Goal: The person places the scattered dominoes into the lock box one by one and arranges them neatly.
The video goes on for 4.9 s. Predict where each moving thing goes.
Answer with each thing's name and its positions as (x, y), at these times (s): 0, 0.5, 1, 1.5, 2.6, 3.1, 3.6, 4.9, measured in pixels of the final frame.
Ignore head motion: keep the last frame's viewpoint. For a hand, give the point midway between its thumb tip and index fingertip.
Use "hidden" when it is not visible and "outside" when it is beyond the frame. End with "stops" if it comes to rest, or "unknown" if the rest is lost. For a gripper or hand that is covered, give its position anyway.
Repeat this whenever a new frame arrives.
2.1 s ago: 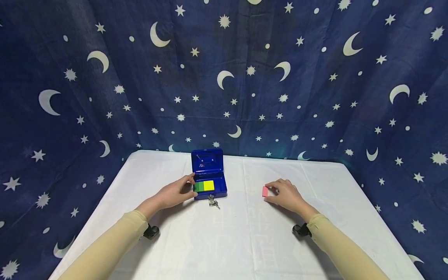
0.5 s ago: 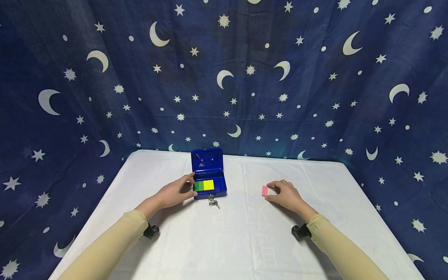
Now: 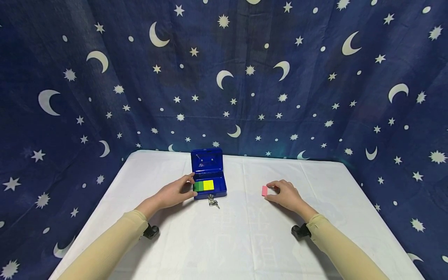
pink domino: (265, 191) (265, 191) (265, 191) (265, 191) (264, 191) (264, 191) (263, 192) (255, 182)
right hand: (268, 193) (268, 193) (268, 193) (268, 193) (268, 193) (268, 194) (268, 194) (259, 184)

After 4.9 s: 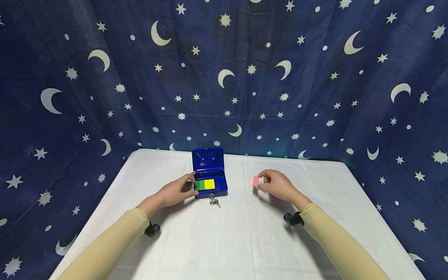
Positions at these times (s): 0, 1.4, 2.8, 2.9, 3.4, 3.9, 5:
pink domino: (256, 181) (235, 177) (223, 177) (222, 177) (218, 179) stops
right hand: (260, 184) (240, 178) (225, 179) (224, 179) (220, 181) stops

